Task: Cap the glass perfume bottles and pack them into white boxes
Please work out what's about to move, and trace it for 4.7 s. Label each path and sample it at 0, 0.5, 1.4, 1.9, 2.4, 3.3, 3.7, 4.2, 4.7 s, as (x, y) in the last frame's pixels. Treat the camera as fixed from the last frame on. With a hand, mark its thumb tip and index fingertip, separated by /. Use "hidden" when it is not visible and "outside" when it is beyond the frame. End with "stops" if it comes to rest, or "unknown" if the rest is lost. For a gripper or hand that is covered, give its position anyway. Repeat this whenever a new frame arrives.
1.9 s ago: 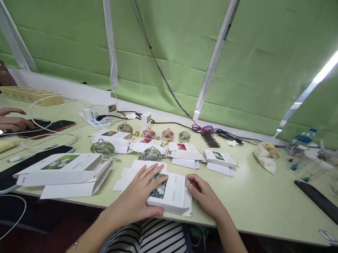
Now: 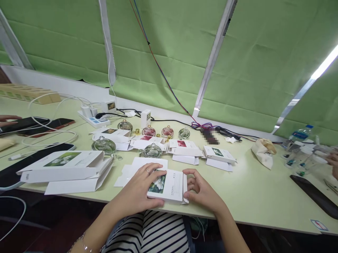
white perfume box with green flower picture: (165, 185) (166, 185) (165, 185) (165, 186) (165, 186) (183, 183) (205, 181) (208, 183) (208, 183)
plain white cardboard insert: (135, 169) (135, 169) (135, 169) (135, 169) (135, 169) (135, 169) (145, 175) (154, 175) (156, 183)
left hand: (157, 200)/(166, 175) (158, 200)/(166, 175) (157, 199)/(166, 175) (157, 200)/(166, 175) (157, 200)/(166, 175) (163, 202)/(167, 174) (149, 173)/(151, 166) (148, 172)/(150, 168) (147, 173)/(148, 171)
right hand: (183, 195)/(185, 175) (182, 194)/(185, 172) (183, 189)/(187, 181) (184, 183)/(186, 182) (184, 184)/(186, 183) (200, 199)/(198, 170) (214, 191)/(215, 171) (170, 193)/(171, 172) (174, 193)/(171, 171)

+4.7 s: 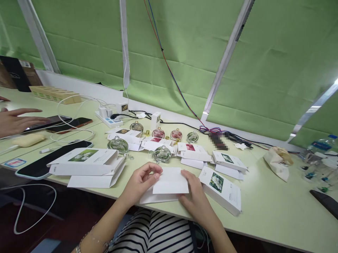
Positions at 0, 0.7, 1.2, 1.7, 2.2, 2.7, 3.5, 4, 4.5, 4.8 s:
plain white cardboard insert: (167, 185) (170, 186) (166, 192) (166, 194) (169, 192) (172, 190) (171, 190) (171, 187) (172, 186) (173, 184)
left hand: (159, 173)/(159, 172) (164, 190)/(168, 182) (160, 174)/(162, 175) (161, 174)/(163, 172) (167, 193)/(172, 174) (165, 210)/(175, 179) (168, 207)/(175, 178) (169, 205)/(174, 176) (166, 204)/(174, 175) (165, 195)/(177, 179)
right hand: (183, 196)/(181, 173) (178, 193)/(183, 173) (169, 222)/(173, 180) (174, 217)/(173, 182) (174, 212)/(174, 180) (175, 211)/(179, 175) (189, 215)/(178, 178) (184, 205)/(181, 180) (185, 201)/(185, 176) (183, 201)/(184, 181)

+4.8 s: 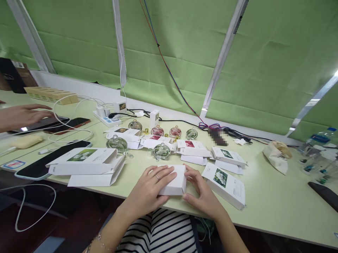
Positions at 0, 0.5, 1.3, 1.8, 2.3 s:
plain white cardboard insert: (172, 181) (168, 182) (168, 180) (169, 169) (160, 172)
left hand: (165, 191)/(177, 175) (165, 186)/(172, 171) (161, 181)/(169, 171) (163, 178)/(152, 153) (157, 185)/(152, 155)
right hand: (183, 196)/(184, 177) (175, 197)/(178, 172) (164, 198)/(180, 167) (182, 181)/(190, 162) (172, 200)/(181, 163)

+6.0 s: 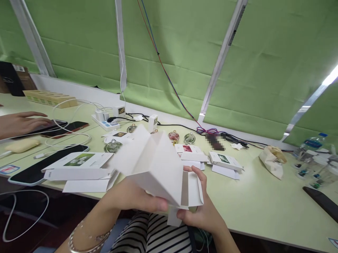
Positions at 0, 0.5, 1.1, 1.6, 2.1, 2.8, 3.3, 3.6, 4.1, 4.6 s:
white perfume box with green flower picture: (185, 197) (187, 203) (186, 206) (184, 200) (184, 199) (183, 198) (180, 196) (179, 197) (180, 197) (185, 203)
plain white cardboard insert: (154, 167) (183, 176) (182, 177) (178, 184) hidden hidden (176, 186) (176, 185) (179, 189) (182, 193)
left hand: (164, 213)/(176, 190) (178, 207)/(186, 169) (179, 218)/(185, 163) (188, 200)/(193, 169) (188, 196)/(190, 192) (187, 205)/(186, 198) (163, 181)/(163, 186) (178, 189)/(184, 173) (180, 194)/(190, 178) (175, 225)/(180, 222)
right hand: (180, 214)/(191, 167) (180, 214)/(190, 168) (177, 215)/(190, 168) (176, 216)/(189, 169) (176, 214)/(190, 169) (176, 213)/(188, 169) (175, 214)/(186, 173) (175, 214)/(186, 173) (175, 216)/(188, 171) (182, 219)/(194, 182)

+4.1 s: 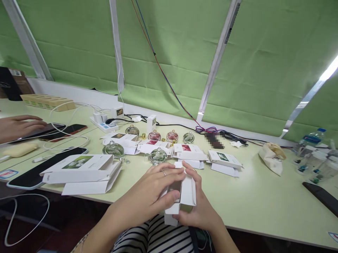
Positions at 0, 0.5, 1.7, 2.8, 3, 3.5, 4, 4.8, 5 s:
white perfume box with green flower picture: (178, 197) (183, 203) (180, 197) (182, 192) (180, 192) (187, 191) (189, 191) (197, 200) (199, 200)
left hand: (178, 194)/(188, 178) (173, 225)/(178, 221) (173, 204)/(173, 213) (176, 188)/(189, 182) (177, 193)/(186, 184) (164, 176)/(172, 179) (168, 172)/(176, 170) (171, 187)/(179, 177) (169, 182)/(183, 179)
right hand: (174, 216)/(186, 170) (181, 219)/(192, 181) (178, 215)/(189, 179) (177, 207)/(188, 170) (177, 206)/(188, 171) (192, 205)/(193, 165) (194, 205)/(194, 163) (195, 207)/(193, 166) (196, 209)/(194, 166)

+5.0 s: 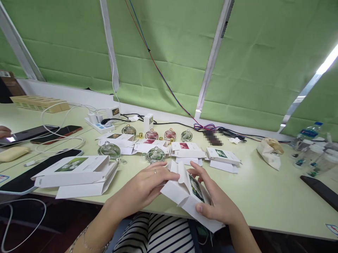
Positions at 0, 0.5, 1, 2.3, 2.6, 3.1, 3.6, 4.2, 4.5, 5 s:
white perfume box with green flower picture: (196, 199) (200, 204) (198, 202) (214, 178) (217, 179) (216, 177) stops
round pale green glass perfume bottle: (155, 155) (155, 155) (155, 155) (155, 155) (155, 155) (155, 155) (155, 155) (155, 155) (155, 157) (166, 173)
left hand: (165, 182)/(180, 178) (177, 194)/(190, 207) (183, 202)/(196, 210) (154, 151)/(155, 140) (152, 169)/(156, 160) (147, 168)/(150, 162) (147, 168)/(148, 160) (142, 166)/(144, 161) (142, 169)/(145, 161) (147, 171)/(151, 160)
right hand: (194, 209)/(192, 164) (205, 207)/(190, 165) (202, 211)/(187, 170) (211, 188)/(209, 171) (212, 194)/(206, 183) (214, 193)/(208, 180) (231, 187)/(226, 164) (161, 162)/(160, 150) (158, 161)/(157, 153) (171, 177)/(171, 169)

